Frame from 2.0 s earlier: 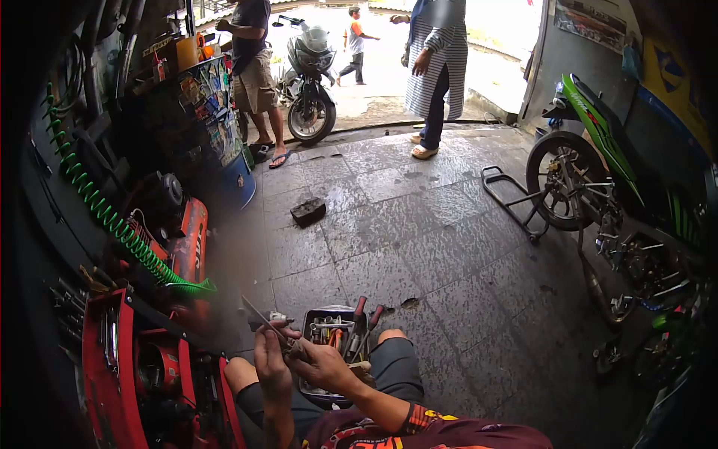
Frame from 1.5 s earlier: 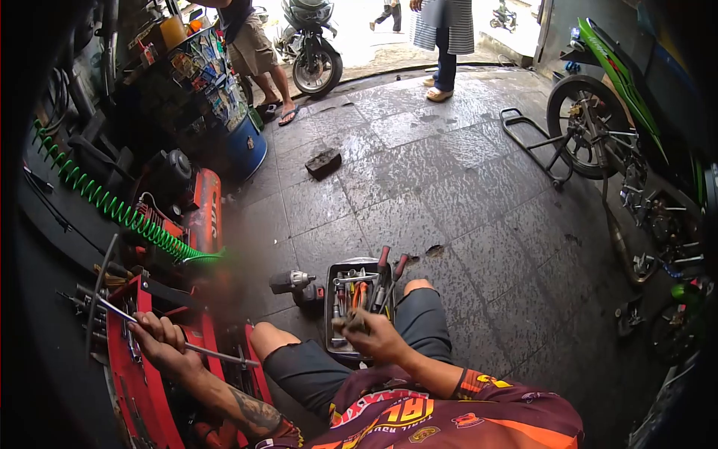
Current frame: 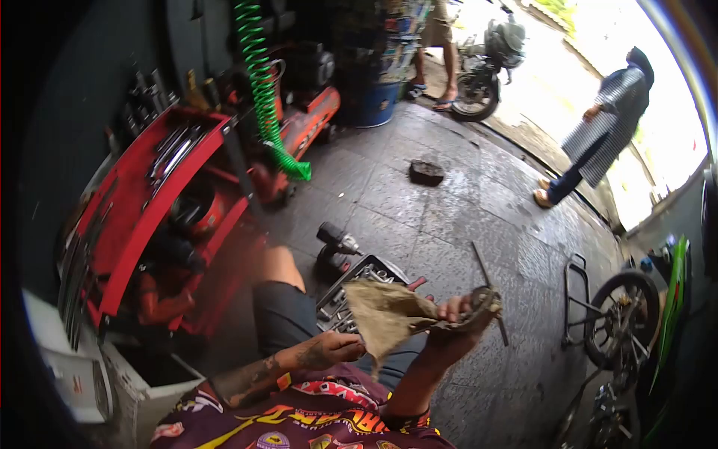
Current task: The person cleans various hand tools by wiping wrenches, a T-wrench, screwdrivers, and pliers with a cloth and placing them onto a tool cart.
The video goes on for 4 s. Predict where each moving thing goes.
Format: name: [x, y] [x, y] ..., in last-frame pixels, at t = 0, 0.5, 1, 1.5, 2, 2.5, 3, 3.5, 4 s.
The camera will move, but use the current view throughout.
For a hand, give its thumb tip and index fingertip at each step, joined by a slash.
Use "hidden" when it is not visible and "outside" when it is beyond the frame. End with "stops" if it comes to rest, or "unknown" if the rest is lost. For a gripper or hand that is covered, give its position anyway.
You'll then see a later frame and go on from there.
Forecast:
dirty beige cloth: [393, 314] [385, 318] [309, 345] [360, 309] [360, 320] [362, 327] [364, 339] [399, 322] [377, 316]
steel T-handle wrench: [443, 317] [424, 282] [201, 299] hidden hidden hidden [36, 258] [79, 290] [83, 276]
left hand: [363, 350]/[359, 354] [346, 338]/[345, 327] [133, 261]/[131, 260] unknown
right hand: [498, 313]/[474, 305] [408, 305]/[417, 291] [301, 344]/[304, 338] [360, 303]/[356, 293] [366, 312]/[362, 300] [366, 313]/[361, 305] [368, 317]/[364, 313] [420, 303]/[410, 302] [381, 296]/[388, 299]

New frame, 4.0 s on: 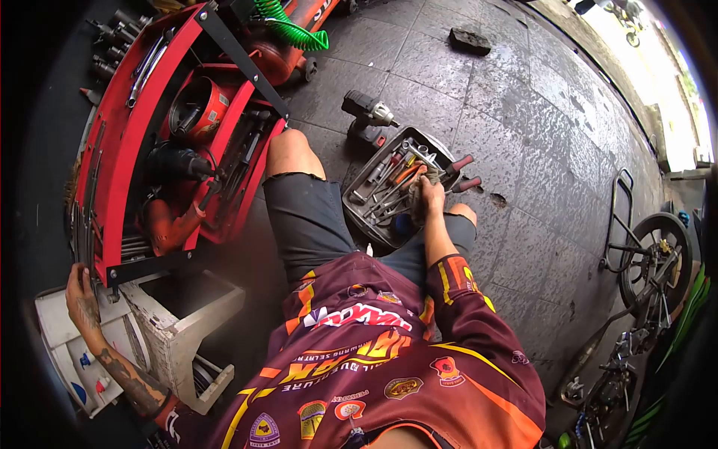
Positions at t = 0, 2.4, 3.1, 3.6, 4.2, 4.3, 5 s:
dirty beige cloth: [417, 200] [398, 205] [427, 198] [426, 203] [419, 179] [418, 178] [421, 186]
steel T-handle wrench: [404, 180] [404, 180] [406, 177] [407, 177] [404, 176] [401, 177] [409, 133]
left hand: [82, 269]/[81, 266] [302, 253]/[309, 249] [400, 183]/[401, 190] [401, 197]/[393, 203] [390, 204]/[385, 204] [389, 202]/[383, 202] [394, 179]/[393, 190]
right hand: [423, 176]/[431, 179] [376, 199]/[378, 175] [424, 192]/[431, 185] [441, 189]/[447, 185] [413, 184]/[429, 180] [412, 183]/[425, 178] [423, 181]/[433, 182]

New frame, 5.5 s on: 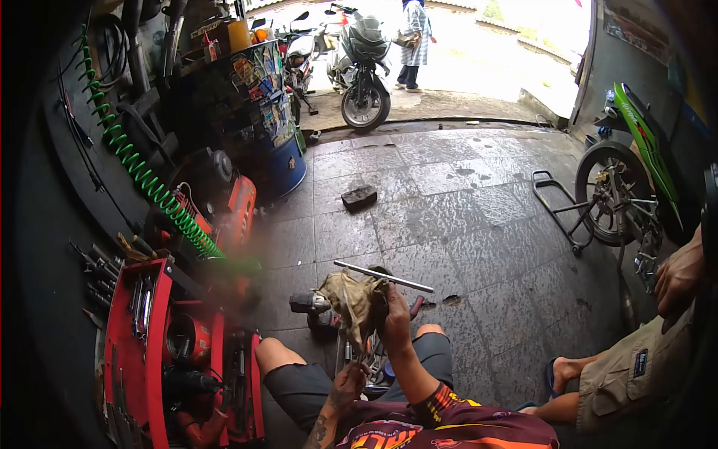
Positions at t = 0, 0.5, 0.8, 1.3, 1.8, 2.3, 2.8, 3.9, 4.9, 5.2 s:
dirty beige cloth: [357, 303] [343, 350] [353, 348] [327, 388] [356, 387] [326, 314] [376, 299] [394, 319] [388, 344] [373, 320]
steel T-handle wrench: [370, 320] [366, 296] [363, 301] [263, 326] [264, 328] [328, 365] [338, 329] [368, 356] [347, 342] [343, 342]
left hand: [356, 365]/[366, 374] [347, 372]/[355, 364] [309, 358]/[318, 350] [247, 313]/[267, 315] [226, 290]/[243, 296] [322, 337]/[328, 361] [326, 348]/[329, 354] [338, 385]/[335, 398] [344, 383]/[339, 399] [334, 382]/[338, 398]
right hand: [375, 301]/[384, 279] [364, 306]/[348, 312] [363, 315]/[354, 322] [315, 364]/[318, 365] [354, 364]/[351, 358] [330, 323]/[331, 313] [368, 292]/[376, 295] [387, 343]/[392, 326] [360, 312]/[361, 309] [369, 312]/[370, 308]

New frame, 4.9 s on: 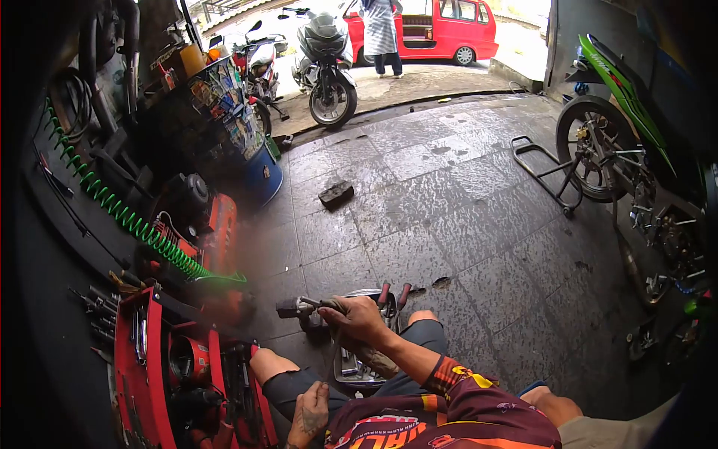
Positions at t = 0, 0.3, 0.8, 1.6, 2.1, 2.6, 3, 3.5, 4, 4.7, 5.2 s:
dirty beige cloth: [359, 340] [342, 317] [366, 315] [357, 303] [326, 326] [328, 335] [333, 331] [306, 371] [371, 340] [375, 350] [371, 349]
steel T-handle wrench: [317, 342] [312, 343] [313, 334] [338, 345] [346, 334] [348, 308] [312, 307] [237, 357] [112, 395] hidden hidden
left hand: [324, 383]/[324, 398] [312, 382]/[319, 398] [302, 379]/[302, 386] [322, 398]/[331, 415] [335, 387]/[341, 401] [340, 376]/[349, 376] [271, 358]/[286, 352] [199, 342]/[216, 344] unknown
right hand: [324, 311]/[329, 308] [335, 309]/[338, 306] [360, 292]/[360, 296] [378, 279]/[366, 292] [365, 285]/[345, 288] [349, 303]/[335, 307] [330, 334]/[327, 327] [301, 378]/[301, 368] [372, 313]/[371, 316] [363, 326]/[361, 330] [361, 325]/[360, 330]

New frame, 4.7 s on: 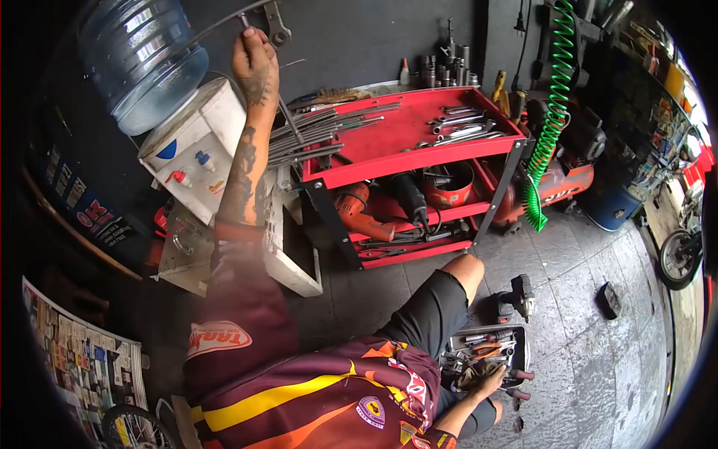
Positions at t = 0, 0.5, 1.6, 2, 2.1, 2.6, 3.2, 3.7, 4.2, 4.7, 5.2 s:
dirty beige cloth: [477, 376] [478, 373] [479, 371] [480, 372] [480, 372] [480, 371] [494, 378] [483, 372] [491, 373] [491, 347] [490, 321]
steel T-handle wrench: [273, 90] [266, 107] [300, 134] [302, 139] [304, 139] [320, 135] hidden hidden hidden hidden hidden
long screwdriver with red and black handle: [513, 374] [513, 374] [513, 374] [513, 374] [513, 374] [513, 374] [513, 374] [513, 374] [520, 370] [524, 317] [533, 238]
left hand: [251, 29]/[268, 41] [243, 56]/[258, 64] [266, 117]/[279, 127] [254, 124]/[269, 130] [254, 126]/[265, 130] [315, 150]/[318, 135] [306, 143]/[301, 122] [314, 144]/[308, 119] [348, 230]/[355, 196] [547, 321]/[536, 325] [525, 268]/[524, 284]

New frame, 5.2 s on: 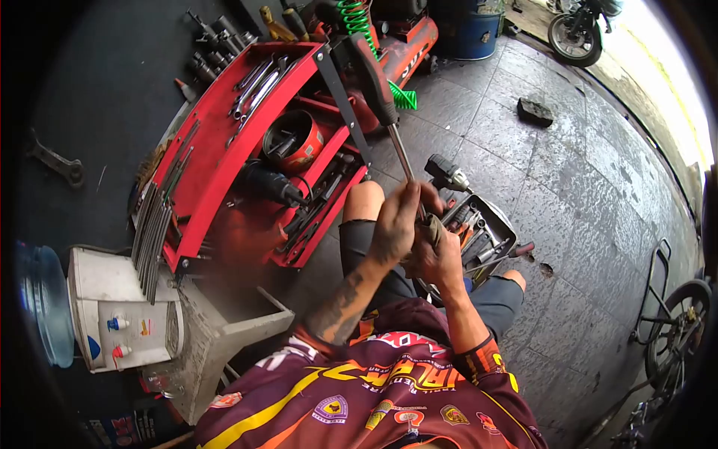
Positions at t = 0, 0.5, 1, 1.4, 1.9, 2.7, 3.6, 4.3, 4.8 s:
dirty beige cloth: [426, 238] [485, 223] [502, 207] [500, 226] [528, 245] [422, 307] [431, 315] [491, 316] [489, 313]
long screwdriver with red and black handle: [395, 132] [392, 124] [490, 244] [468, 249] [542, 256] [372, 255] [380, 185] [346, 205] [314, 183]
left hand: [407, 172]/[424, 184] [387, 164]/[394, 189] [435, 282]/[429, 285] [411, 278]/[406, 288] [441, 303]/[437, 314] [358, 238]/[385, 250] [425, 261]/[430, 282] [330, 242]/[326, 247] [302, 211]/[299, 210]
right hand: [414, 235]/[419, 235] [518, 229]/[503, 213] [524, 202]/[510, 204] [543, 226]/[519, 216] [578, 260]/[558, 227] [418, 319]/[422, 303] [427, 325]/[432, 304] [515, 304]/[515, 296] [509, 302]/[512, 294]

